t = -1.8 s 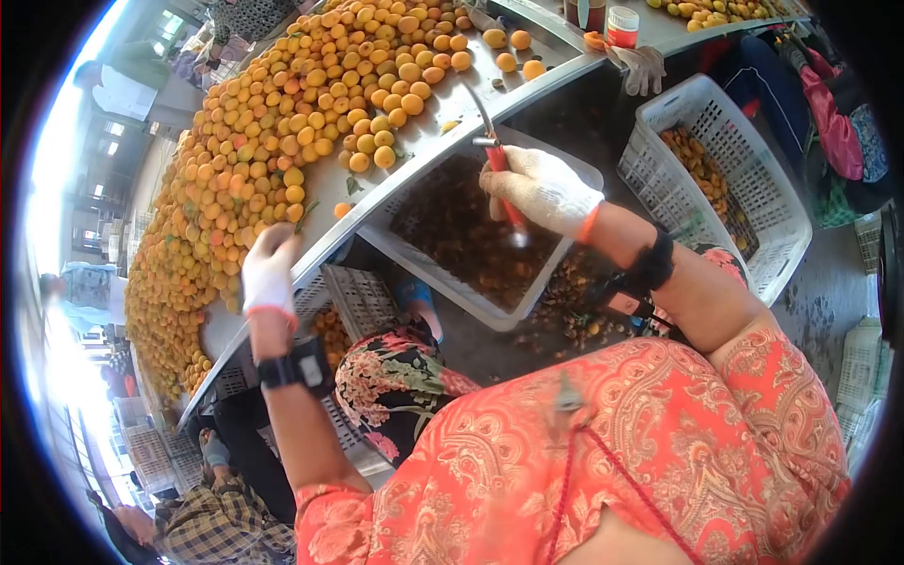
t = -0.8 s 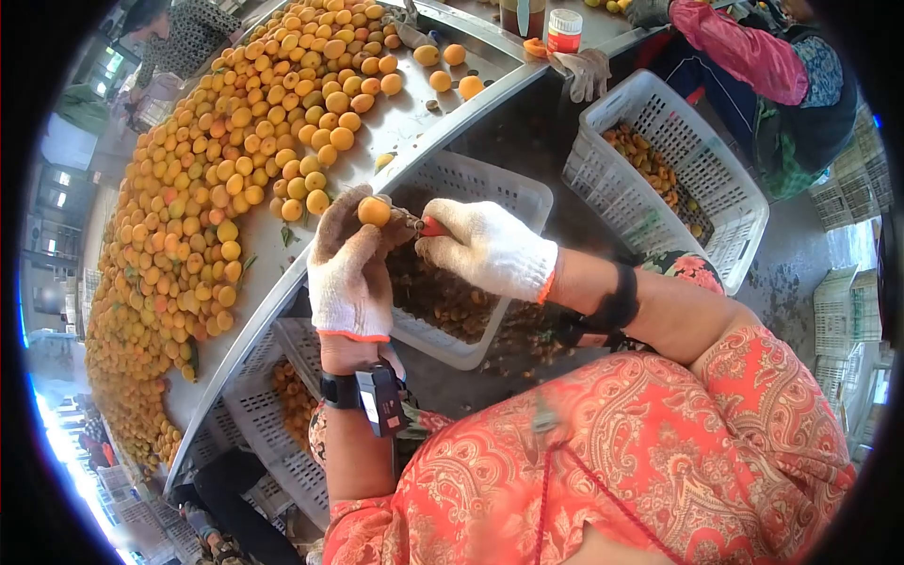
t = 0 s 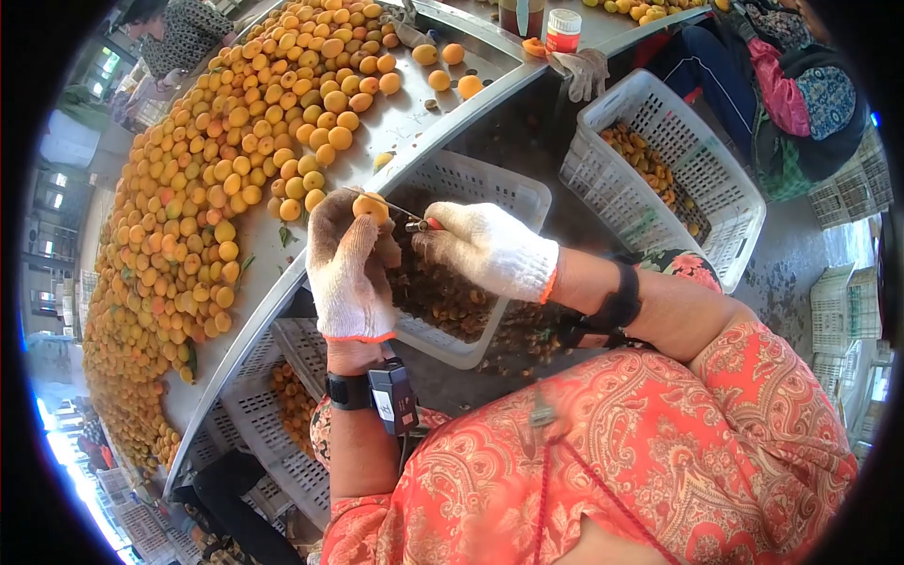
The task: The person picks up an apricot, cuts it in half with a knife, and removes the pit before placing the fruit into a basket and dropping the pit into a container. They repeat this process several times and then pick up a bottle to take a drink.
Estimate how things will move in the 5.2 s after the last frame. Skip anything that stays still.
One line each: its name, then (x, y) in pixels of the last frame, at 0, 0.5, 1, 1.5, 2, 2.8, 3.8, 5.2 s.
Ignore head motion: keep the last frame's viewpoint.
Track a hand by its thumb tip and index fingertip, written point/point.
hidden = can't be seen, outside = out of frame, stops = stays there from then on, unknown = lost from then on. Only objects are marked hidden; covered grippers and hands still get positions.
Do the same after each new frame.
curved knife with red handle: (418, 222) (417, 230) (419, 231) (418, 231) (418, 223) (430, 235) (440, 170) (506, 293)
orange apricot: (370, 210) (368, 210) (375, 208) (387, 209) (396, 205) (408, 218) hidden hidden
left hand: (372, 219)/(360, 195) (369, 215)/(357, 196) (377, 212)/(368, 194) (368, 212)/(391, 200) (385, 211)/(395, 193) (377, 210)/(402, 203) (417, 215)/(417, 188) (440, 261)/(482, 229)
right hand: (424, 248)/(432, 239) (429, 256)/(429, 242) (424, 256)/(437, 242) (426, 256)/(434, 243) (419, 249)/(431, 236) (422, 253)/(429, 246) (426, 193)/(445, 192) (513, 319)/(529, 280)

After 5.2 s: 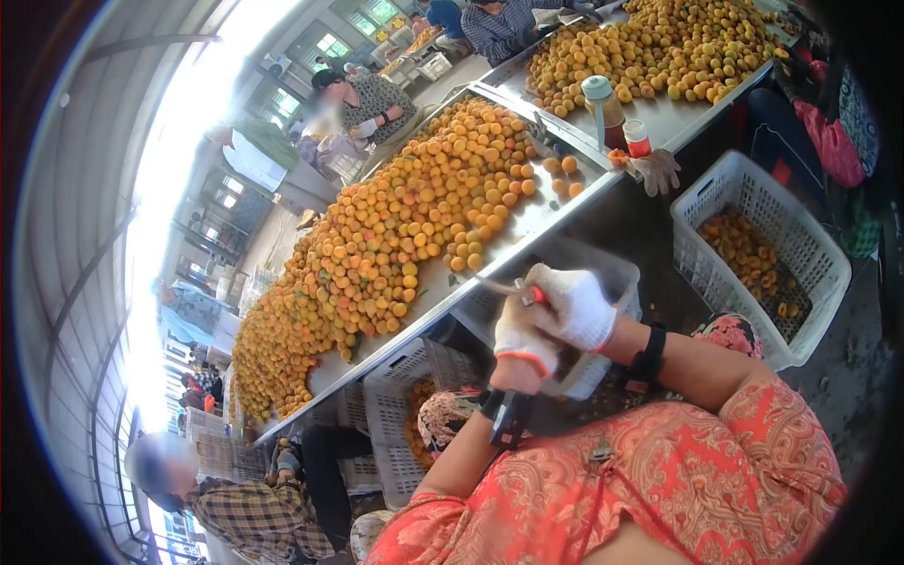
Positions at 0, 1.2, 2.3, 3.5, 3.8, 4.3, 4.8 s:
curved knife with red handle: (523, 294) (527, 286) (541, 252) (542, 251) (532, 263) (532, 273) (532, 282)
left hand: (513, 287)/(539, 276) (524, 289)/(529, 308) (414, 338)/(417, 343) (501, 244)/(500, 227) (506, 254)/(502, 235) stops
right hand: (525, 307)/(536, 291) (526, 302)/(530, 289) (540, 273)/(549, 264) (540, 267)/(548, 264) (529, 275)/(539, 279) (530, 286)/(538, 285) (529, 294)/(536, 294)

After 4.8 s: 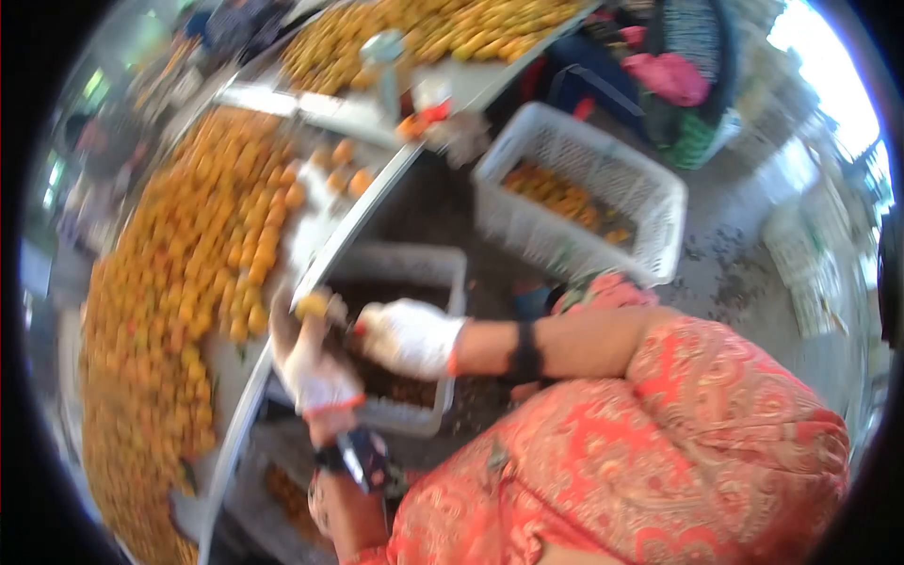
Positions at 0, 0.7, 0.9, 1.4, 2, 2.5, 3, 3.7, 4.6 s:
curved knife with red handle: (353, 326) (357, 320) (354, 308) (353, 311) (352, 314) (355, 318) (356, 313) (357, 258) (345, 260)
yellow-green apricot: (314, 304) (330, 302) (327, 289) (328, 294) (328, 297) (327, 299) (328, 300) (331, 302) hidden
left hand: (315, 311)/(294, 283) (306, 299)/(344, 287) (322, 296)/(339, 281) (316, 300)/(336, 289) (313, 302)/(338, 292) (318, 305)/(337, 296) (316, 305)/(333, 294) (323, 303)/(337, 291) (340, 294)/(345, 271)
right hand: (357, 346)/(363, 339) (357, 337)/(366, 329) (354, 327)/(366, 318) (357, 334)/(360, 320) (353, 335)/(359, 319) (360, 341)/(365, 328) (359, 337)/(365, 323) (347, 287)/(368, 278) (342, 282)/(347, 279)

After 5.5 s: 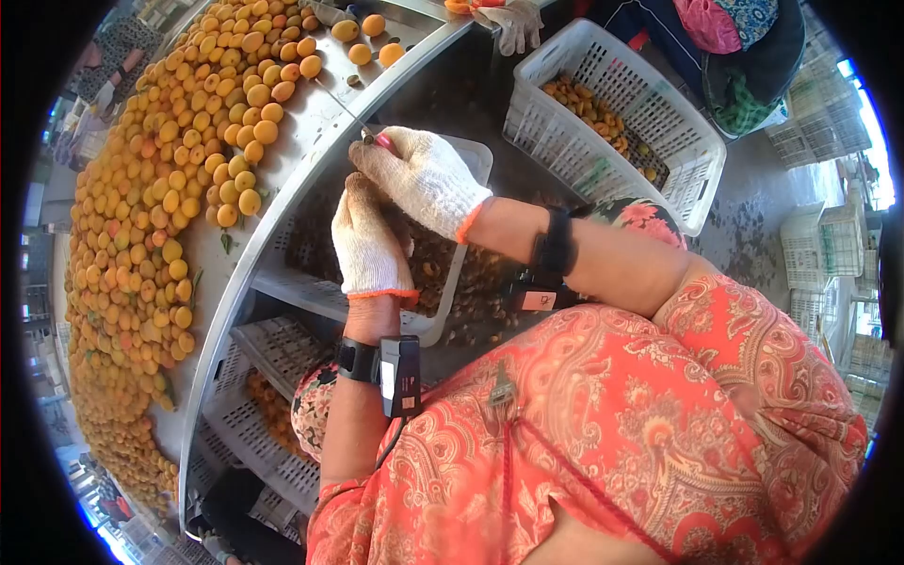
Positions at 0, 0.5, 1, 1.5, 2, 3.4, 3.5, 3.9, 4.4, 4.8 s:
curved knife with red handle: (370, 136) (344, 186) (367, 258) (376, 182) (395, 146) (384, 146) (387, 143) (379, 130) (369, 116) (365, 133)
yellow-green apricot: hidden hidden hidden hidden (368, 200) (381, 197) (382, 195) (373, 181) (365, 175) (349, 184)
left hand: (353, 174)/(381, 173) (339, 196)/(382, 182) (391, 236)/(422, 251) (373, 210)/(410, 240) (376, 209)/(360, 174) (398, 197)/(374, 165) (398, 193)/(376, 163) (376, 181)/(387, 194) (368, 181)/(378, 187) (349, 185)/(343, 159)
right hand: (354, 157)/(368, 167) (352, 206)/(366, 188) (383, 264)/(392, 242) (378, 216)/(390, 196) (383, 178)/(393, 182) (373, 178)/(385, 175) (370, 174)/(379, 180) (368, 152)/(376, 158) (351, 140)/(358, 155) (358, 158)/(364, 163)

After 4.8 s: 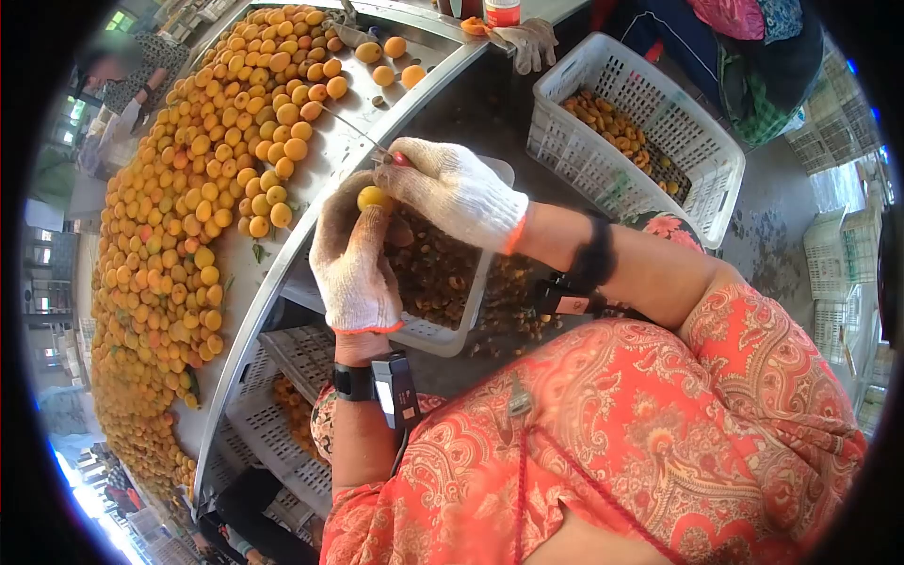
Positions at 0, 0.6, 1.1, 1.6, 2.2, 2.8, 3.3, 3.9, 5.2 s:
curved knife with red handle: (387, 154) (398, 218) (396, 225) (393, 228) (395, 230) (391, 230) (397, 231) (396, 223) (396, 232)
yellow-green apricot: (373, 201) (342, 212) (341, 216) (347, 212) (343, 227) (348, 220) (343, 231) stops
left hand: (373, 202)/(368, 178) (346, 214)/(338, 200) (350, 214)/(340, 210) (348, 212)/(349, 200) (348, 225)/(345, 211) (336, 223)/(352, 215) (341, 227)/(355, 216) (336, 226)/(342, 206) (338, 232)/(341, 214)
right hand: (380, 177)/(387, 181) (397, 243)/(408, 240) (391, 250)/(402, 256) (394, 250)/(405, 247) (395, 258)/(410, 269) (382, 258)/(384, 279) (408, 265)/(413, 279) (398, 247)/(405, 245) (392, 254)/(397, 272)

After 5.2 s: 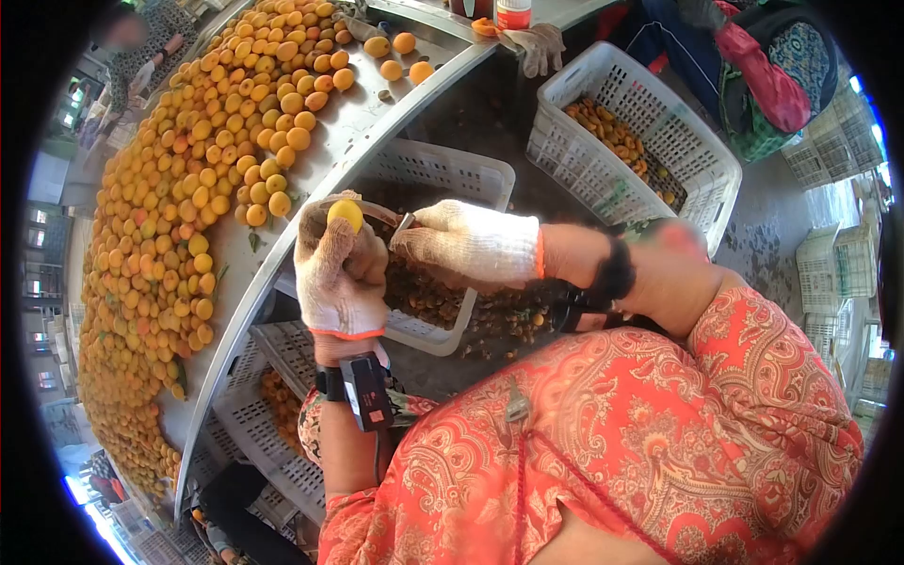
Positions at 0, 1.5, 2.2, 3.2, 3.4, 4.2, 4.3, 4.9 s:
curved knife with red handle: (401, 223) (397, 225) (396, 225) (403, 234) (401, 228) (383, 181) (384, 181) (390, 161)
left hand: (344, 219)/(346, 202) (341, 216)/(342, 202) (330, 217)/(344, 192) (344, 221)/(368, 191) (350, 224)/(371, 185) (383, 226)/(377, 188) (385, 227)/(377, 192) (349, 221)/(359, 203)
right hand: (396, 246)/(399, 264) (391, 247)/(391, 257) (389, 254)/(399, 276) (399, 258)/(410, 250) (399, 254)/(410, 244) (378, 224)/(387, 206) (379, 217)/(380, 213) (385, 198)/(388, 198)

